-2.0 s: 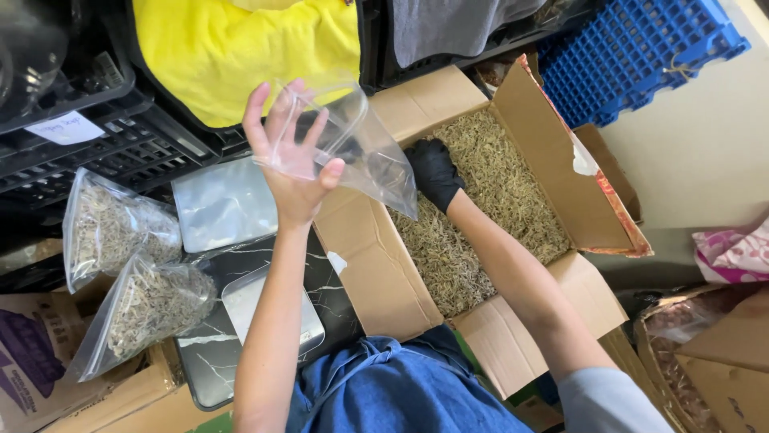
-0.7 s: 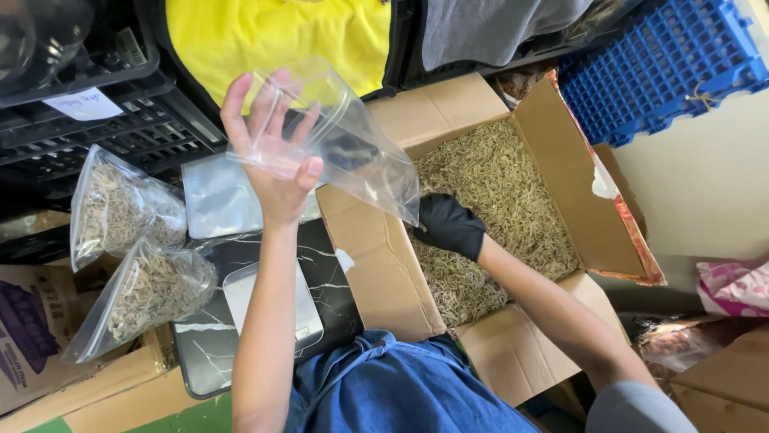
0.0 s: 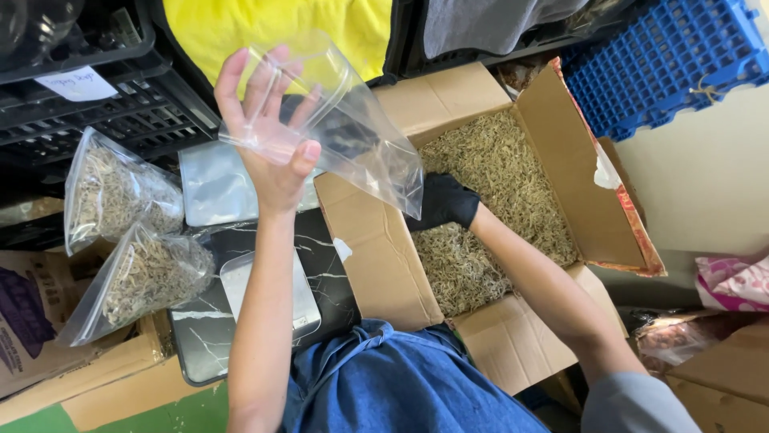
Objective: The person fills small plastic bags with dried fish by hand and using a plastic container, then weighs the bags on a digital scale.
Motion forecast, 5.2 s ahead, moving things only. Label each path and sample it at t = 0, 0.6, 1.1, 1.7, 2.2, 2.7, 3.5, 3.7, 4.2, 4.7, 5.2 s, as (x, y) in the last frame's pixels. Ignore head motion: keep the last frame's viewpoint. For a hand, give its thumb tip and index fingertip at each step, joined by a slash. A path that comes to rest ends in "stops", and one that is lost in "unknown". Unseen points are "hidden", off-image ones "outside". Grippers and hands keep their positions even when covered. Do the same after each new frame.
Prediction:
clear plastic zip bag: (330, 120) (396, 122) (377, 103) (478, 173) (485, 185) (485, 187) (484, 181) (478, 180) (478, 176) (484, 187) (476, 170)
handful of dried fish: hidden hidden (460, 198) (560, 171) (537, 173) (520, 175) (520, 169) hidden hidden hidden hidden
left hand: (314, 140)/(244, 57) (393, 138)/(341, 54) (359, 110)/(296, 23) (474, 215)/(478, 157) (489, 230)/(500, 173) (485, 226)/(496, 170) (489, 227)/(492, 165) (489, 226)/(489, 165) (485, 222)/(487, 164) (484, 230)/(485, 170) (477, 218)/(466, 155)
right hand: (411, 229)/(411, 204) (416, 252)/(405, 218) (453, 195)/(447, 189) (535, 202)/(559, 151) (512, 208)/(540, 122) (503, 190)/(512, 158) (520, 199)/(536, 141) (502, 192)/(494, 165) (495, 190)/(496, 177) (491, 158)/(487, 148) (518, 176)/(515, 162)

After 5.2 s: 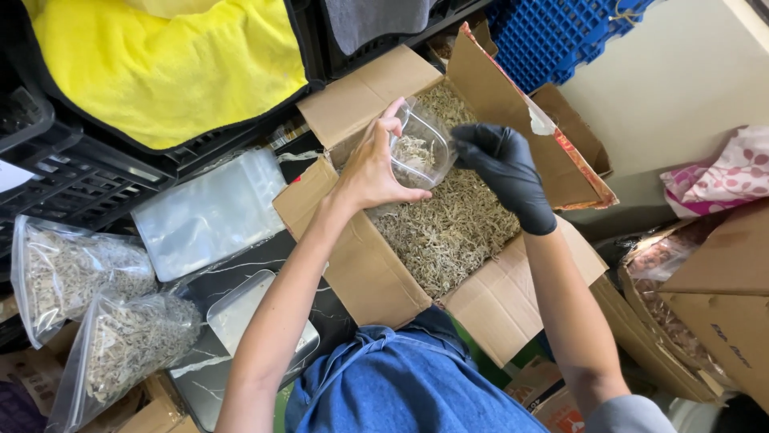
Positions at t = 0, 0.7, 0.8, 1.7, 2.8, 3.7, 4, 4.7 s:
clear plastic zip bag: (415, 150) (387, 146) (388, 147) (387, 145) (428, 167) (417, 167) (422, 173) (424, 168)
handful of dried fish: hidden hidden hidden (464, 158) (451, 138) hidden hidden hidden
left hand: (430, 196)/(401, 138) (403, 185)/(360, 126) (406, 186)/(363, 128) (407, 186)/(361, 125) (450, 209)/(422, 150) (369, 180)/(378, 134) (450, 219)/(426, 121) (437, 208)/(419, 120)
right hand: (456, 145)/(450, 132) (411, 198)/(420, 136) (406, 205)/(411, 147) (463, 161)/(469, 127) (459, 173)/(471, 97) (436, 172)/(439, 165) (416, 171)/(414, 164) (434, 156)/(415, 159)

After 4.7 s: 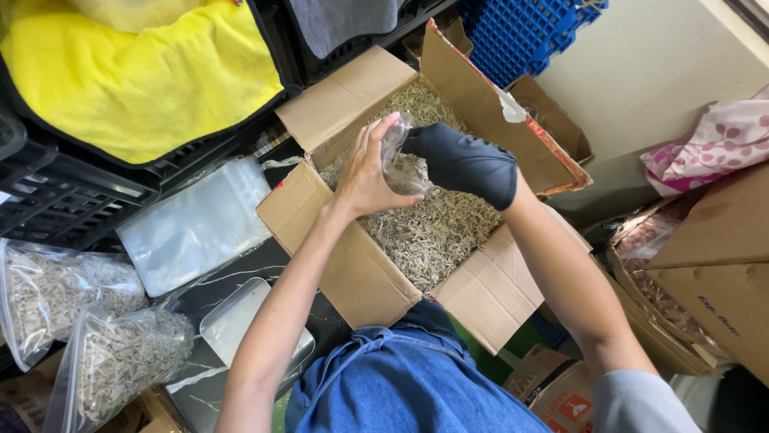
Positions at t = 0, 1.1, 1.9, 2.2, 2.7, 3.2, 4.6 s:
clear plastic zip bag: (404, 162) (401, 158) (364, 146) (365, 147) (365, 147) (371, 146) (391, 155)
left hand: (420, 202)/(395, 116) (418, 203)/(385, 113) (385, 181)/(329, 96) (388, 184)/(332, 100) (388, 183)/(335, 99) (390, 182)/(339, 98) (385, 150)/(392, 142)
right hand: (412, 150)/(395, 155) (428, 132)/(421, 126) (427, 273)/(400, 221) (424, 293)/(387, 245) (409, 229)/(395, 210) (426, 289)/(379, 245) (480, 128)/(498, 88)

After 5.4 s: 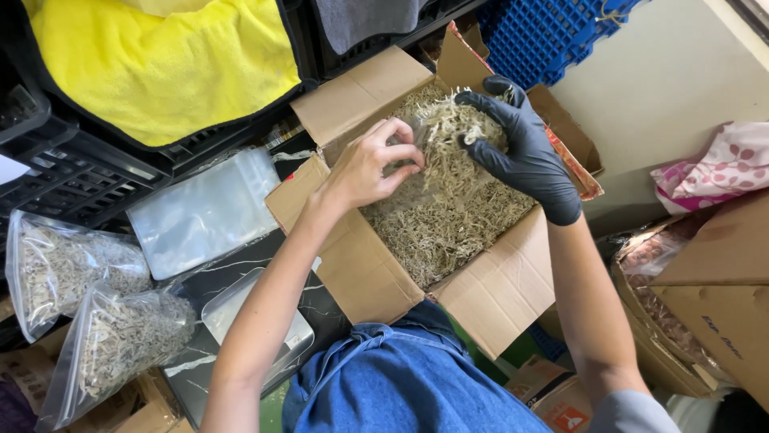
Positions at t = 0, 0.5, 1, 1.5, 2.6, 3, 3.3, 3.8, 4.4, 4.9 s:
clear plastic zip bag: (421, 156) (422, 162) (416, 164) (423, 167) (416, 159) (413, 166) (403, 163) (391, 162) (406, 148) (418, 160)
handful of dried fish: (457, 142) (446, 144) (439, 132) (453, 139) hidden hidden hidden hidden hidden hidden
left hand: (418, 168)/(413, 167) (417, 165)/(412, 165) (425, 172)/(422, 174) (422, 169)/(417, 171) (408, 160)/(410, 161) (410, 164)/(411, 166) (407, 163)/(410, 165) (387, 140)/(391, 138) (439, 183)/(392, 124) (427, 173)/(416, 150)
right hand: (464, 146)/(462, 97) (450, 181)/(441, 143) (451, 174)/(436, 165) (461, 170)/(454, 112) (477, 165)/(476, 146) (426, 159)/(419, 154) (396, 203)/(415, 184) (437, 172)/(416, 155) (409, 162)/(413, 162) (459, 144)/(437, 121)

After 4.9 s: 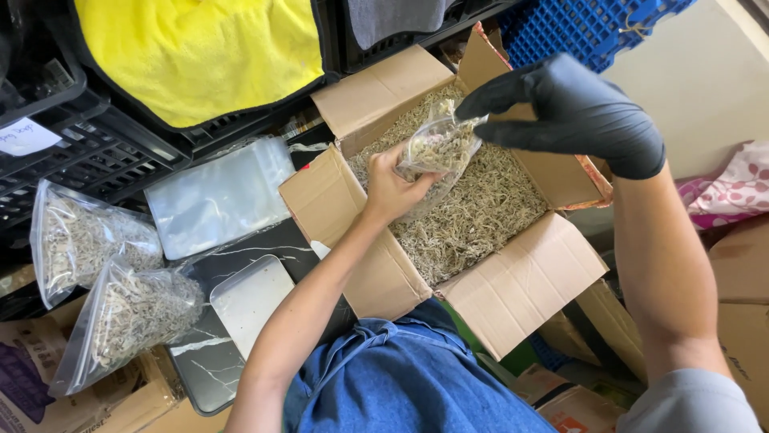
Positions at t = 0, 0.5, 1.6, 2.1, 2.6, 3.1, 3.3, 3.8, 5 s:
clear plastic zip bag: (435, 156) (438, 169) (431, 150) (278, 177) (222, 311) (217, 316) stops
left hand: (443, 170)/(433, 146) (456, 182)/(445, 134) (439, 181)/(423, 125) (315, 209)/(254, 154) (255, 315)/(185, 311) (238, 350)/(167, 343) (238, 349)/(200, 347) (323, 334)/(310, 355) (335, 322)/(323, 343)
right hand: (481, 138)/(460, 115) (465, 150)/(449, 143) (558, 109)/(564, 89) (433, 168)/(432, 152) (253, 262)/(250, 253) (251, 265)/(250, 258) (252, 272)/(250, 261) (329, 218)/(324, 203) (302, 230)/(284, 211)

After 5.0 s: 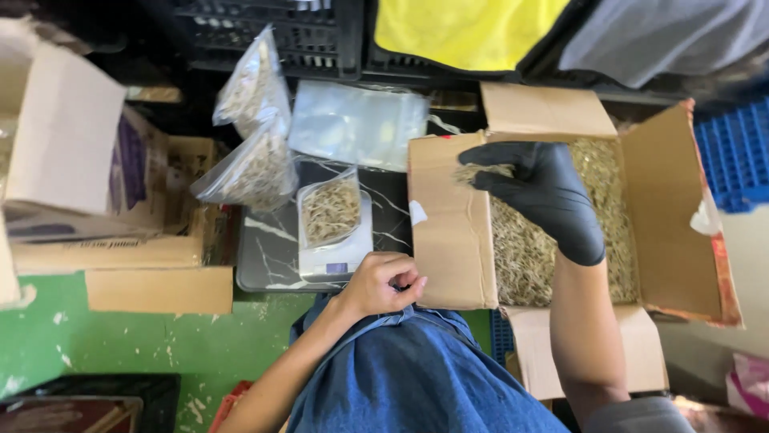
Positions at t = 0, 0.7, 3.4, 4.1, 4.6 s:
left hand: (425, 275)/(403, 287) (386, 295)/(370, 307) outside (345, 323)/(350, 330) (423, 412)/outside
right hand: (464, 182)/(463, 158) (339, 226)/(326, 219) (394, 200)/(368, 176) (340, 201)/(333, 198) (382, 141)/(379, 130)

